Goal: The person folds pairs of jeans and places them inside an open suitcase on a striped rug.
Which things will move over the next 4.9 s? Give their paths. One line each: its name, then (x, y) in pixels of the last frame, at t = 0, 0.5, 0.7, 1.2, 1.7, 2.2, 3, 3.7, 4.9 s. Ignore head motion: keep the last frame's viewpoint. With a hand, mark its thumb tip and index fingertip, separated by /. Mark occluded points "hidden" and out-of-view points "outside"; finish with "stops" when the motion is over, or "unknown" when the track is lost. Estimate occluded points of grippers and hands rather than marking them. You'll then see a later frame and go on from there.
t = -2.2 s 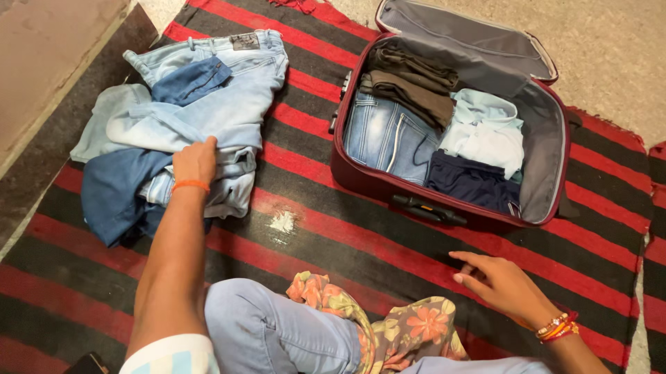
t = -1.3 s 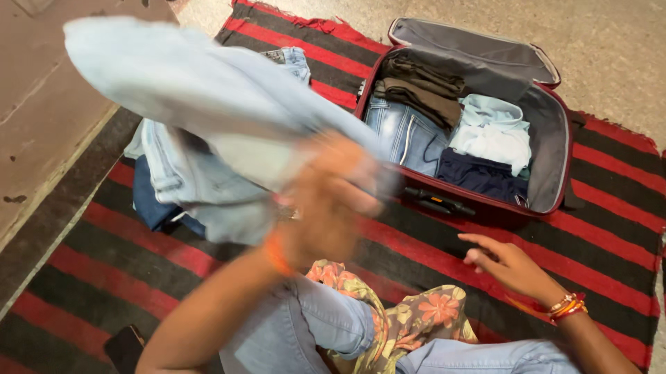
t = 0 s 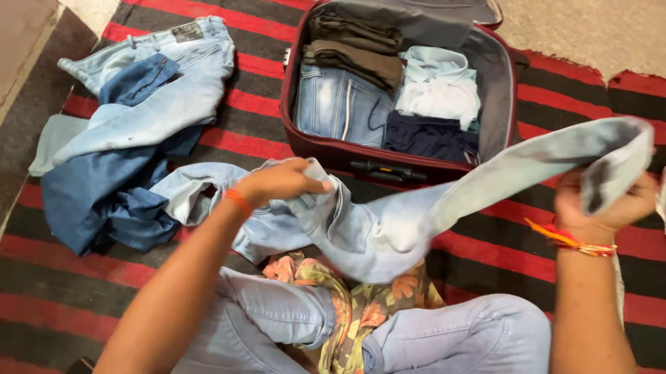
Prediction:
light blue faded jeans: (349, 229) (374, 159) (364, 158) (350, 159) (350, 162) (358, 164) (367, 170) (358, 165) (357, 162)
left hand: (322, 188)/(317, 190) (258, 86)/(280, 70) (283, 130)/(272, 124) (307, 170)/(288, 165) (322, 162)/(312, 140) (361, 221)/(366, 211) (328, 205)/(333, 188) (360, 208)/(352, 201) (362, 197)/(356, 193)
right hand: (625, 164)/(619, 157) outside outside/(653, 211) (442, 174)/(437, 167) (387, 202)/(389, 189) (375, 202)/(367, 186) (397, 188)/(387, 201) (390, 193)/(375, 206) (358, 210)/(372, 199)

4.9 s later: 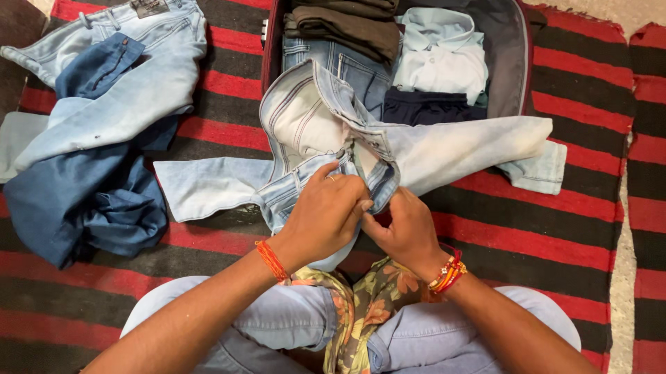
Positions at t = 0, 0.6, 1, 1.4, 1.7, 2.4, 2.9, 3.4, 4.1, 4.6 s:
light blue faded jeans: (359, 156) (362, 159) (362, 162) (362, 161) (359, 158) (362, 169) (357, 170) (358, 171) stops
left hand: (367, 204)/(360, 200) (363, 189)/(357, 188) (357, 185)/(350, 186) (357, 209)/(356, 203) (365, 218)/(364, 215) (339, 174)/(335, 175) (338, 174)/(332, 177) (347, 186)/(337, 185) (344, 179)/(333, 179) (357, 215)/(332, 191)
right hand: (363, 212)/(378, 200) (363, 214)/(365, 181) (365, 212)/(375, 198) (370, 212)/(370, 199) (375, 213)/(374, 205) (385, 198)/(384, 209) (385, 196)/(387, 208) (381, 192)/(390, 191) (387, 191)/(389, 199) (383, 194)/(387, 200)

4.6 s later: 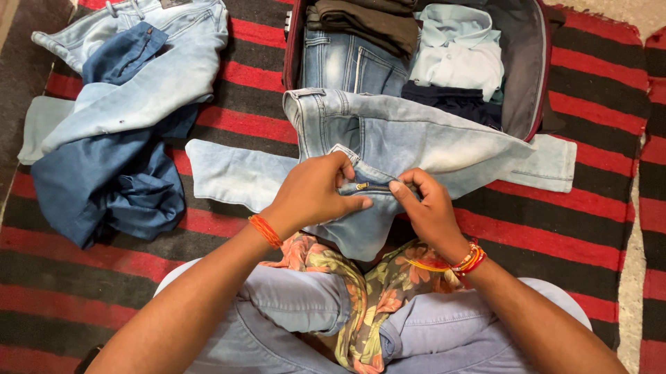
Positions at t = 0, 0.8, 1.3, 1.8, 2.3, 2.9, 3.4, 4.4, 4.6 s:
left hand: (368, 205)/(343, 180) (352, 186)/(348, 175) (384, 206)/(367, 189) (371, 193)/(366, 189) (372, 183)/(372, 180) (361, 167)/(355, 168) (353, 166)/(342, 169) (371, 184)/(342, 173) (373, 181)/(343, 172)
right hand: (394, 185)/(398, 191) (379, 198)/(379, 201) (390, 190)/(391, 196) (389, 189)/(395, 197) (390, 183)/(393, 192) (386, 182)/(389, 193) (378, 195)/(386, 202) (405, 190)/(407, 196) (400, 182)/(400, 184)

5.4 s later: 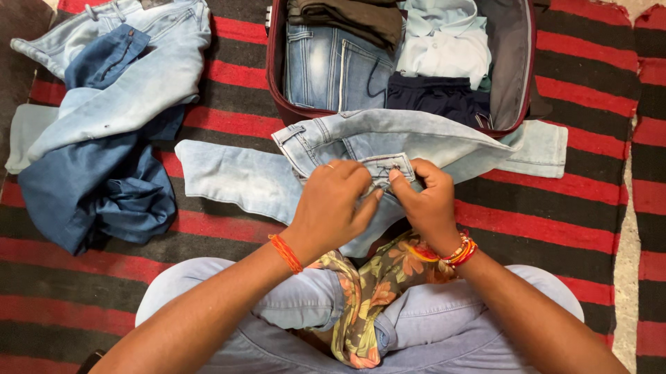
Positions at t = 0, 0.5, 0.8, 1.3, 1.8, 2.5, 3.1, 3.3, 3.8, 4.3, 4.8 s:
light blue faded jeans: (373, 161) (369, 164) (365, 163) (366, 162) (367, 161) (367, 164) (366, 168) (363, 171) (366, 171) stops
left hand: (380, 194)/(363, 188) (371, 198)/(368, 211) (368, 185)/(357, 202) (365, 189)/(357, 186) (359, 192)/(351, 179) (359, 192)/(349, 171) (365, 217)/(364, 200) (376, 230)/(365, 193) (368, 208)/(360, 199) (361, 190)/(357, 183) (364, 200)/(366, 189)
right hand: (393, 172)/(395, 173) (389, 174)/(398, 178) (383, 185)/(382, 175) (379, 188)/(381, 181) (375, 196)/(369, 184) (369, 209)/(374, 190) (372, 211)/(374, 198) (378, 196)/(377, 190) (370, 196)/(374, 190) (377, 187)/(379, 182) (384, 196)/(400, 175)

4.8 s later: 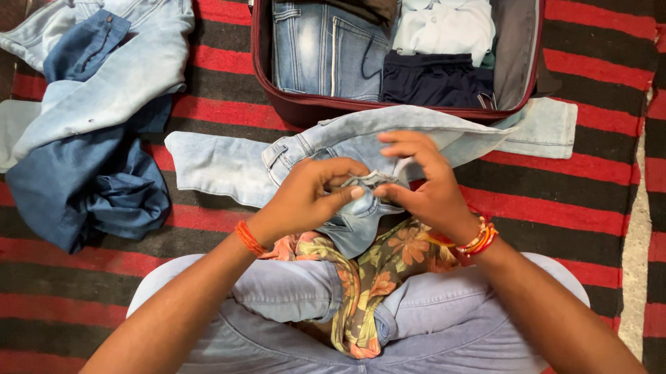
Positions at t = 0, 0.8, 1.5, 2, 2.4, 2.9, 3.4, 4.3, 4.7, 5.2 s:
left hand: (361, 189)/(363, 177) (364, 188)/(361, 175) (357, 194)/(355, 199) (357, 181)/(354, 182) (358, 183)/(356, 184) (352, 188)/(354, 181) (349, 192)/(353, 187) (353, 190)/(357, 182) (362, 186)/(364, 175) (367, 187)/(366, 189)
right hand: (382, 185)/(399, 162) (373, 182)/(383, 181) (367, 193)/(370, 191) (381, 192)/(374, 180) (379, 192)/(380, 182) (375, 188)/(385, 177) (383, 202)/(377, 191) (377, 192)/(378, 178) (381, 179)/(386, 170) (377, 184)/(381, 176)

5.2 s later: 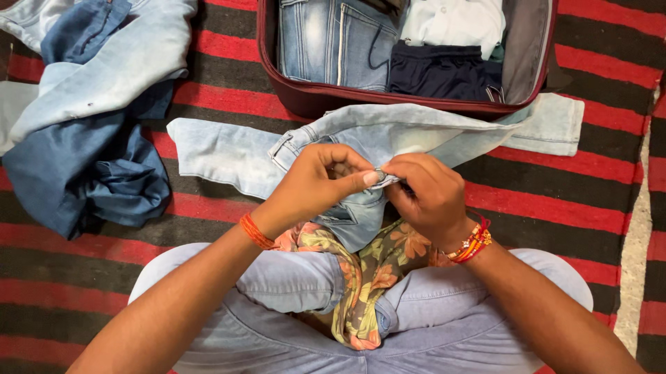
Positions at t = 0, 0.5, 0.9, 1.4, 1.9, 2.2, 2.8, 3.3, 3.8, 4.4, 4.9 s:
light blue faded jeans: (373, 151) (370, 150) (367, 149) (368, 149) (366, 148) (371, 151) (366, 162) (363, 163) (357, 156) (348, 141) (269, 125)
left hand: (374, 178)/(372, 180) (383, 191)/(373, 170) (381, 201)/(369, 177) (373, 195)/(365, 178) (374, 203)/(370, 181) (369, 200)/(360, 173) (333, 155)/(287, 171) (352, 176)/(321, 161) (363, 140)/(366, 152) (302, 126)/(315, 120) (72, 46)/(119, 31)
right hand: (384, 176)/(390, 167) (396, 173)/(393, 165) (396, 179)/(385, 170) (393, 182)/(383, 167) (402, 195)/(389, 188) (396, 175)/(385, 139) (389, 154)/(386, 140) (382, 157)/(388, 153) (371, 166)/(384, 147) (419, 157)/(429, 108) (466, 144)/(475, 147)

